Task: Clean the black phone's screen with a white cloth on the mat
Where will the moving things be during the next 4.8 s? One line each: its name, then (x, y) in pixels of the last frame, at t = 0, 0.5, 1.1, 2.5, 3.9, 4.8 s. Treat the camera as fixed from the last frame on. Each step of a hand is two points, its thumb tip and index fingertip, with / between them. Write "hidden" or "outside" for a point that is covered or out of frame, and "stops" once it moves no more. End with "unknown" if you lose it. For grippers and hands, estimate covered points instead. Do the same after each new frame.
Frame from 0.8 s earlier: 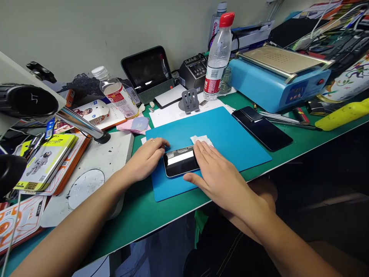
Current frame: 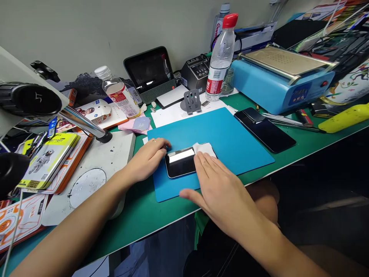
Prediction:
black phone with silver frame: (190, 162) (189, 161) (190, 160) (190, 159) (173, 162) (187, 158)
white cleaning cloth: (204, 151) (204, 149) (200, 154) (221, 157) (181, 161) (181, 156)
left hand: (164, 147)/(171, 150) (165, 147)/(171, 150) (165, 147)/(171, 150) (164, 148)/(170, 152) (180, 166)/(179, 149) (169, 151)/(174, 147)
right hand: (179, 190)/(195, 154) (184, 182)/(195, 152) (180, 196)/(192, 161) (209, 182)/(213, 154) (182, 155)/(183, 160) (183, 179)/(177, 163)

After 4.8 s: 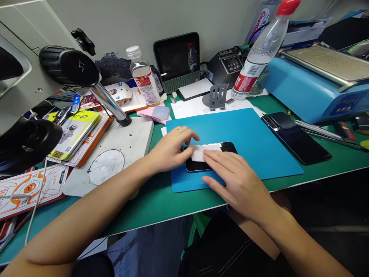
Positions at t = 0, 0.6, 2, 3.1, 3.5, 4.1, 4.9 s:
white cleaning cloth: (206, 153) (212, 150) (225, 153) (230, 157) (228, 158) (227, 151) (197, 148)
left hand: (193, 146)/(197, 143) (187, 143)/(192, 145) (196, 148)/(196, 148) (191, 148)/(197, 148) (190, 147)/(196, 148) (193, 147)/(198, 149) (180, 139)/(188, 145)
right hand: (206, 176)/(201, 159) (205, 169)/(209, 155) (208, 177)/(220, 154) (220, 173)/(225, 157) (218, 177)/(224, 158) (218, 173)/(222, 151) (183, 182)/(192, 149)

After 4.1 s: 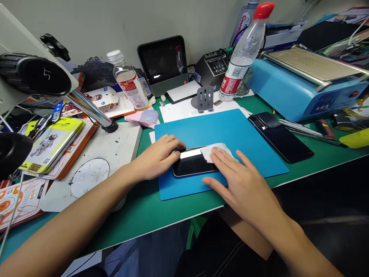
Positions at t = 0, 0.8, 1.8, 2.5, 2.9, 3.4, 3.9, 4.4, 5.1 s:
black phone with silver frame: (197, 162) (201, 157) (195, 161) (199, 160) (198, 159) (192, 153) (184, 144) (188, 142) (190, 146)
white cleaning cloth: (216, 152) (185, 151) (202, 162) (252, 141) (227, 145) (238, 141) stops
left hand: (178, 151)/(184, 153) (166, 143)/(176, 148) (179, 154)/(179, 154) (186, 176)/(181, 154) (182, 174)/(176, 154) (184, 169)/(183, 139) (188, 160)/(180, 130) (189, 160)/(182, 124) (190, 170)/(185, 130)
right hand: (203, 176)/(208, 153) (169, 188)/(178, 153) (200, 195)/(196, 167) (246, 147)/(237, 136) (219, 162)/(217, 136) (189, 167)/(186, 133) (188, 147)/(175, 123) (185, 127)/(176, 126) (186, 127)/(181, 131)

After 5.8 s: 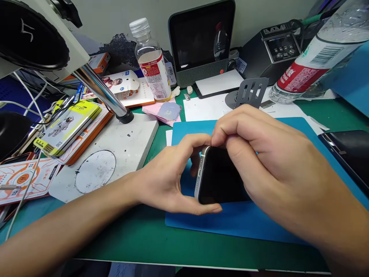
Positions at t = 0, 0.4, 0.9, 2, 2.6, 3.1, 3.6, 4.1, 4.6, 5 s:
black phone with silver frame: (221, 178) (221, 179) (222, 179) (226, 185) (225, 188) (224, 186) (226, 183) (222, 183) (223, 186) (222, 187)
left hand: (220, 213)/(224, 145) (224, 227)/(226, 142) (221, 226)/(225, 126) (223, 223)/(233, 128) (229, 230)/(221, 150) (230, 228)/(222, 148) (226, 225)/(221, 148) (230, 229)/(215, 146) (226, 227)/(222, 147) (226, 229)/(223, 147)
right hand: (235, 137)/(216, 150) (238, 146)/(216, 153) (237, 145)/(216, 152) (226, 156)/(223, 158) (233, 147)/(224, 156) (229, 143)/(219, 152) (236, 142)/(223, 149) (231, 146)/(215, 152) (229, 148)/(215, 152) (228, 148)/(216, 153)

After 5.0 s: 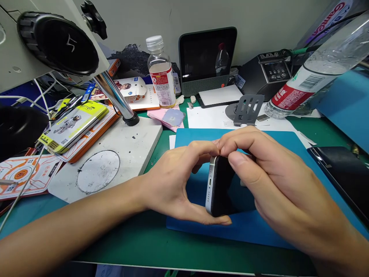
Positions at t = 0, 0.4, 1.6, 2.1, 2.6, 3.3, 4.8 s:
clear glass screen protector: hidden hidden hidden hidden (233, 189) (233, 188) (297, 156)
left hand: (228, 228)/(228, 154) (229, 227)/(229, 155) (229, 227)/(229, 155) (229, 228)/(233, 157) (227, 226)/(232, 161) (226, 225)/(226, 157) (208, 198)/(207, 158)
right hand: (233, 155)/(222, 159) (232, 155)/(221, 159) (233, 153)/(222, 160) (232, 154)/(224, 161) (230, 153)/(223, 162) (219, 165)/(221, 156) (346, 144)/(309, 87)

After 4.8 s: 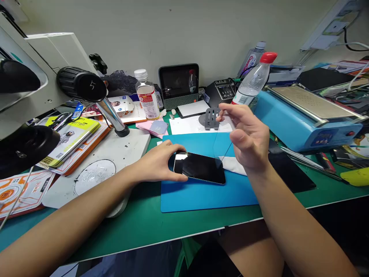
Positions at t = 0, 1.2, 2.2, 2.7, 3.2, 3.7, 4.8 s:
white cleaning cloth: (234, 165) (234, 165) (232, 164) (215, 171) (201, 170) (205, 184) (214, 172)
clear glass screen protector: (224, 140) (206, 147) (198, 145) stops
left hand: (189, 180)/(186, 154) (188, 164)/(184, 144) (187, 184)/(186, 161) (190, 188)/(187, 164) (189, 187)/(187, 162) (189, 188)/(189, 160) (182, 159)/(188, 158)
right hand: (229, 130)/(221, 107) (225, 162)/(227, 121) (236, 163)/(229, 165) (206, 198)/(205, 171) (184, 208)/(193, 168) (214, 188)/(214, 175) (213, 183)/(212, 160)

